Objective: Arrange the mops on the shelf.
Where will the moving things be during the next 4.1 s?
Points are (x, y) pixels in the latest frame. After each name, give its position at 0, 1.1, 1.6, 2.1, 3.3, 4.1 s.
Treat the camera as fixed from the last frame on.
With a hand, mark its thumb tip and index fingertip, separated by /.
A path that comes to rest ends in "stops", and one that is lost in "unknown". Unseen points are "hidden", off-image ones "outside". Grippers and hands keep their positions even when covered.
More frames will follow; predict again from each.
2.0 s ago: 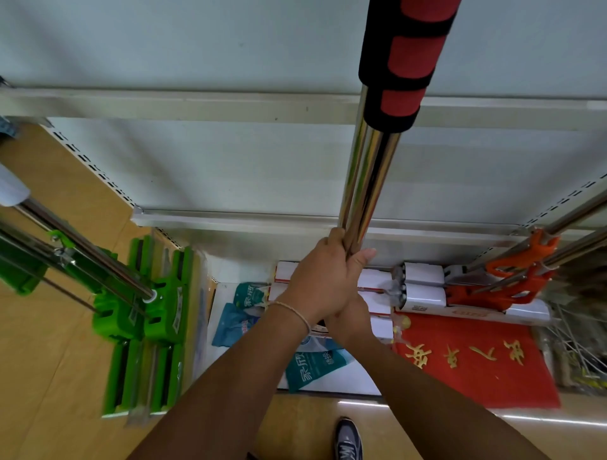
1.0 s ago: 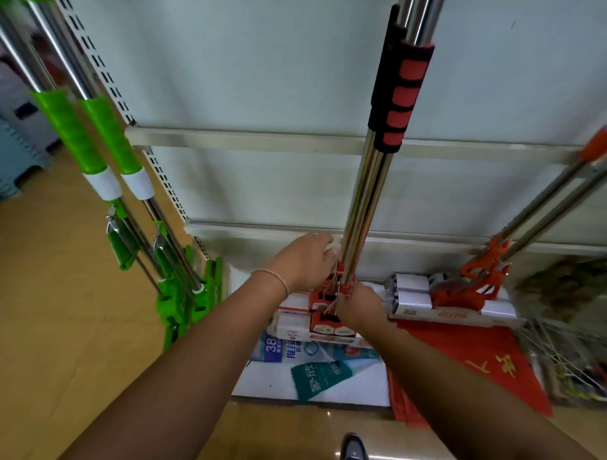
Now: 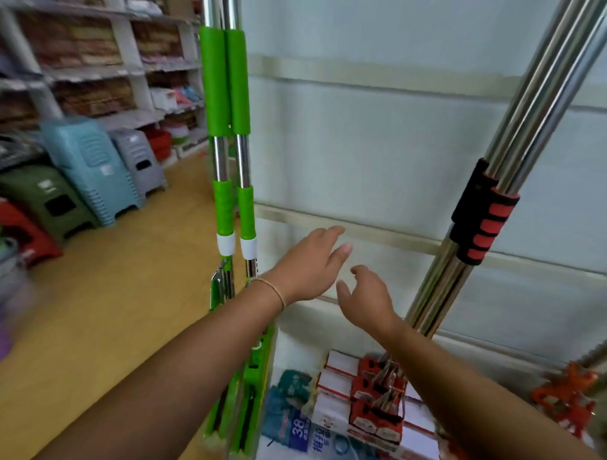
green sponge mop: (224, 211) (224, 211) (235, 215) (239, 217) (214, 215) (217, 216)
green sponge mop: (247, 213) (247, 213) (256, 219) (265, 221) (257, 211) (271, 201)
left hand: (347, 245)/(341, 226) (222, 256)/(219, 244) (239, 266)/(239, 259) (234, 291)/(236, 274) (205, 284)/(199, 279) (207, 280)/(204, 275)
right hand: (339, 279)/(353, 266) (235, 280)/(248, 278) (239, 283)/(246, 286) (236, 297)/(251, 291) (242, 291)/(250, 280) (261, 273)/(265, 266)

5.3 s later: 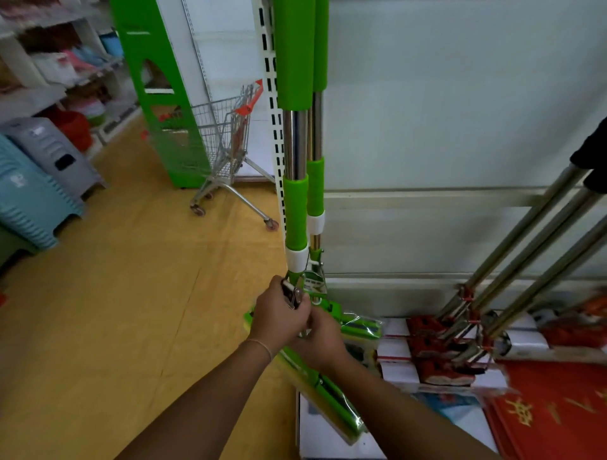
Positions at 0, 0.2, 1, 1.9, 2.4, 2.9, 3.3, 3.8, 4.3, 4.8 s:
green sponge mop: (296, 215) (299, 211) (311, 203) (317, 201) (319, 196) (316, 194) (309, 191) (308, 188) (308, 158) (309, 158)
left hand: (309, 293)/(295, 292) (318, 293)/(304, 286) (330, 273)/(319, 259) (325, 240)/(315, 235) (326, 235)/(315, 228) (326, 238)/(314, 239) (317, 225)/(303, 234) (292, 198)/(283, 199) (311, 153)/(292, 174) (312, 128)/(297, 167)
right hand: (280, 332)/(289, 312) (291, 329)/(297, 310) (316, 304)/(314, 291) (315, 296)/(319, 280) (325, 289)/(329, 274) (320, 292)/(329, 270) (321, 264)/(330, 248) (316, 204)/(323, 193) (305, 60)/(332, 87) (360, 39)/(359, 97)

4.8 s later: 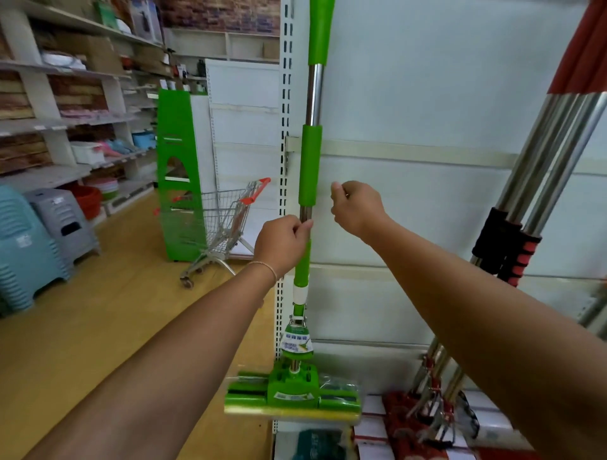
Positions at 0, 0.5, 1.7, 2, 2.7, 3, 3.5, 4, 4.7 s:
mop with red and black grip: (514, 270) (514, 270) (515, 257) stops
left hand: (309, 220)/(298, 241) (431, 213)/(416, 205) (548, 214)/(524, 223) (571, 216)/(550, 212) outside outside outside outside (581, 244)/(574, 217)
right hand: (335, 181)/(335, 206) (475, 151)/(473, 185) (561, 153)/(566, 171) (603, 161)/(586, 188) outside outside outside outside outside

